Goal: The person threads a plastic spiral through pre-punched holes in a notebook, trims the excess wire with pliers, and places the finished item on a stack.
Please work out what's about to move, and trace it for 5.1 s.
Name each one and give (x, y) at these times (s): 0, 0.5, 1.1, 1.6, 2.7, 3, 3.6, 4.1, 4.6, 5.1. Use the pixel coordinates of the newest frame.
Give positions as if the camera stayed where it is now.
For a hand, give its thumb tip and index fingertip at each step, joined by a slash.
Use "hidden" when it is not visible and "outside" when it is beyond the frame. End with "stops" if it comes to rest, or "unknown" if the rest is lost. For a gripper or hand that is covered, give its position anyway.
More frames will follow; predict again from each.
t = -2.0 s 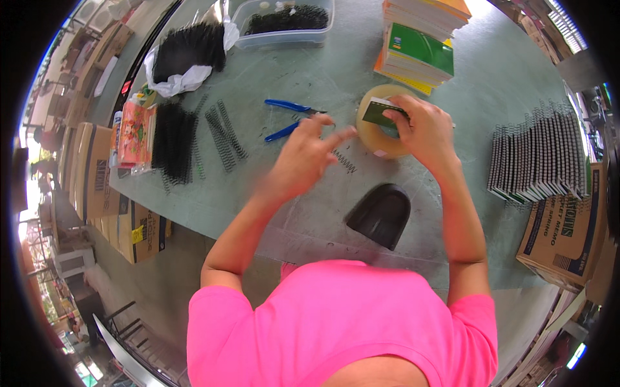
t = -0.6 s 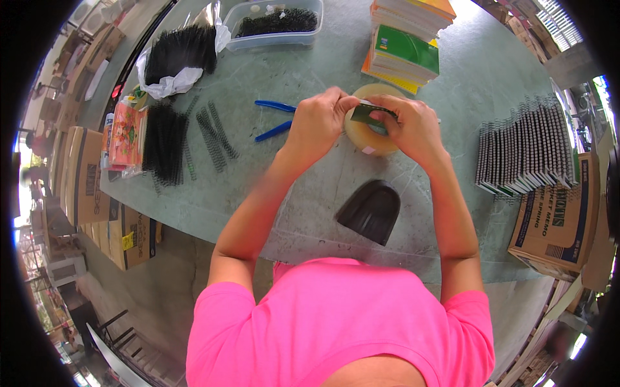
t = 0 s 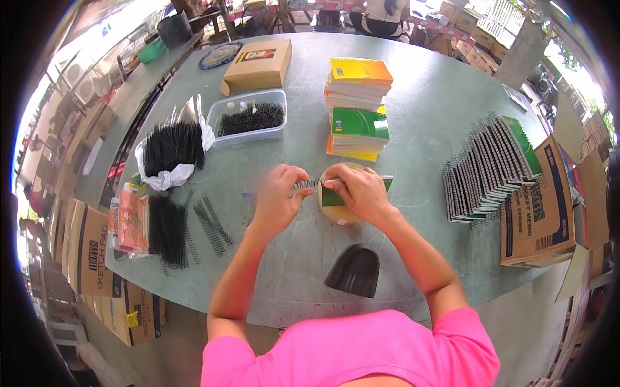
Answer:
green notebook: (355, 192) (358, 193) (355, 197) (357, 195) (362, 195) (361, 198) (360, 199) (356, 199) (361, 200) (438, 136)
black rounded rubber pad: (354, 271) (356, 270) (327, 210) (343, 220) (346, 252) stops
black spiral coil: (302, 185) (306, 189) (317, 185) (312, 191) (349, 189) (349, 188) (342, 194) (342, 190) (352, 194) (456, 125)
left hand: (309, 184)/(303, 178) (353, 251)/(342, 239) (310, 193)/(312, 174) (332, 199)/(335, 187) (342, 196)/(343, 182) (354, 201)/(354, 182) (379, 203)/(384, 187) (373, 198)/(377, 186) (374, 199)/(380, 190) (375, 208)/(381, 191)
right hand: (327, 185)/(333, 177) (329, 185)/(329, 180) (369, 194)/(363, 185) (367, 190)/(359, 183) (367, 193)/(362, 185) (371, 197)/(371, 183) (371, 203)/(371, 201) (373, 201)/(372, 194) (369, 202)/(368, 195) (442, 153)/(448, 129)

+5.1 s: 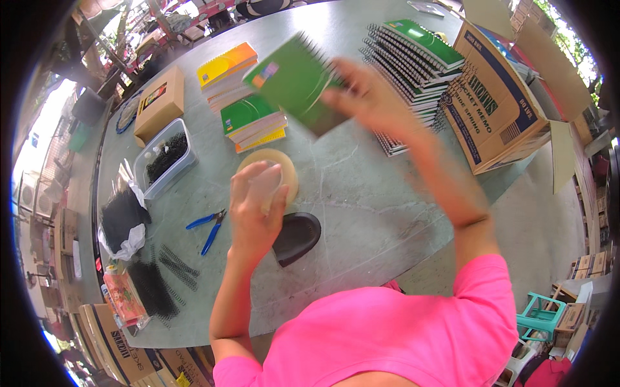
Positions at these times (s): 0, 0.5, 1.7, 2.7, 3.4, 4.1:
green notebook: (298, 84) (397, 25) (425, 44) stops
green notebook: (249, 112) (249, 112) (245, 110) (264, 180) (247, 169) (259, 179)
black spiral coil: (325, 60) (386, 35) hidden hidden hidden hidden
black spiral coil: hidden hidden hidden hidden (190, 278) (170, 277)
left hand: (281, 188)/(276, 168) (281, 213)/(277, 200) (250, 222)/(247, 217) (268, 197)/(260, 189) (185, 258)/(178, 267) (182, 271)/(180, 281)
right hand: (320, 97)/(322, 68) (395, 40)/(384, 21) (260, 120)/(247, 111) (263, 168)/(266, 150) (252, 167)/(253, 160) (257, 175)/(256, 167)

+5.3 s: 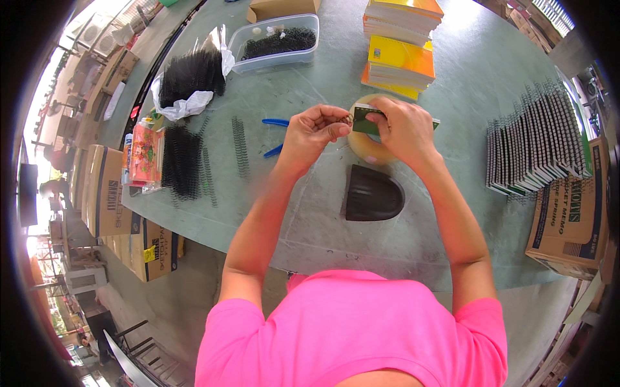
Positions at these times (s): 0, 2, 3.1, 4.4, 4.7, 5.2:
green notebook: (389, 122) (388, 131) (397, 125) (374, 131) stops
black rounded rubber pad: (373, 193) (373, 193) (361, 144) (354, 184) stops
black spiral coil: (334, 121) (332, 116) (348, 105) (339, 120) (339, 117) (332, 120)
left hand: (345, 126)/(343, 115) (335, 111)/(334, 101) (355, 126)/(366, 103) (341, 122)/(349, 104) (343, 130)/(347, 109) (336, 125)/(337, 110)
right hand: (373, 118)/(373, 111) (358, 118)/(363, 105) (398, 128)/(392, 114) (378, 133)/(380, 120) stops

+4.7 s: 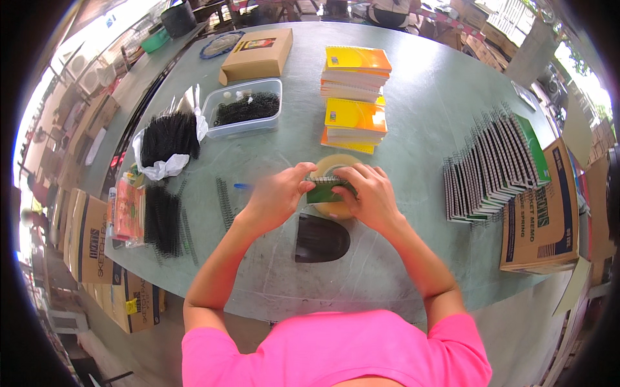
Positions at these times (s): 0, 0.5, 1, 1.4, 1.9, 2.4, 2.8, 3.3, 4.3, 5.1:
black rounded rubber pad: (321, 239) (321, 239) (321, 239) (321, 239) (321, 239) (321, 239) (328, 241) (317, 255) (318, 241) (318, 241)
left hand: (306, 192)/(309, 173) (300, 188)/(300, 175) (297, 187)/(292, 177) (305, 185)/(301, 171) (323, 186)/(324, 173) (329, 184)/(320, 180) (337, 240)/(334, 226) (316, 243)/(315, 221) (322, 190)/(323, 180) (320, 189)/(318, 173)
right hand: (339, 190)/(340, 178) (340, 189)/(339, 177) (342, 189)/(342, 176) (341, 190)/(341, 179) (338, 190)/(337, 177) (338, 191)/(337, 180) (360, 183)/(363, 172) (358, 182)/(356, 175) (357, 192)/(356, 186) (357, 193)/(355, 183)

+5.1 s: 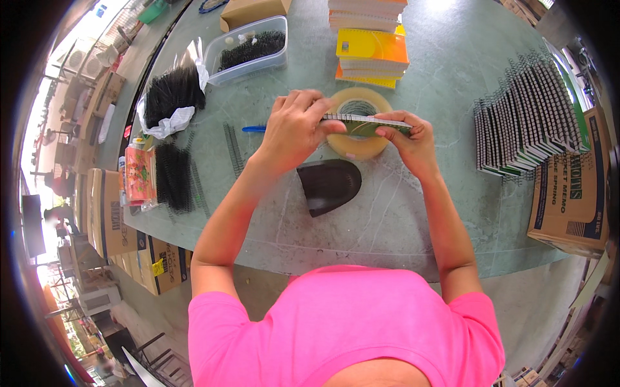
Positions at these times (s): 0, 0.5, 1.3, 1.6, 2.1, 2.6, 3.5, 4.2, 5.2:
black rounded rubber pad: (329, 186) (329, 186) (329, 186) (331, 193) (310, 119) (349, 173) (346, 192) stops
black spiral coil: (308, 117) (301, 117) (304, 118) (300, 121) (316, 118) (315, 113) (330, 130) (332, 124) (342, 127)
left hand: (333, 126)/(329, 108) (339, 122)/(337, 108) (341, 125)/(337, 111) (328, 186)/(329, 167) (336, 156)/(343, 143) (351, 156)/(359, 138) (365, 133)/(357, 127) (360, 135)/(357, 118) (369, 132)/(368, 121)

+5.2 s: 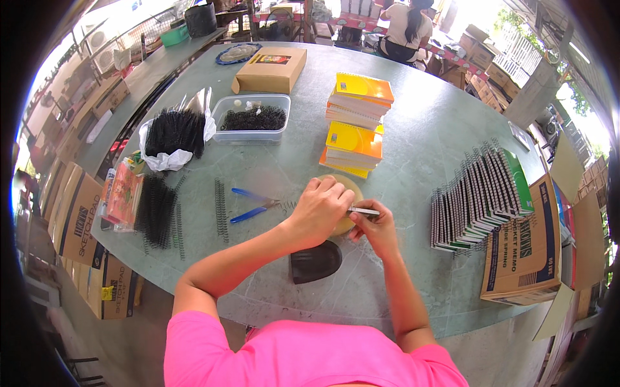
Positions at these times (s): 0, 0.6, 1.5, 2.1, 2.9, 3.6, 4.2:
left hand: (341, 213)/(341, 203) (332, 212)/(333, 200) (340, 211)/(333, 200) (340, 208)/(342, 201) (344, 206)/(343, 200) (345, 208)/(342, 195) (347, 201)/(346, 190)
right hand: (352, 212)/(351, 208) (351, 208)/(351, 202) (353, 204)/(353, 197) (360, 201)/(353, 204) (367, 198)/(351, 200) (357, 203)/(353, 197) (359, 206)/(354, 199)

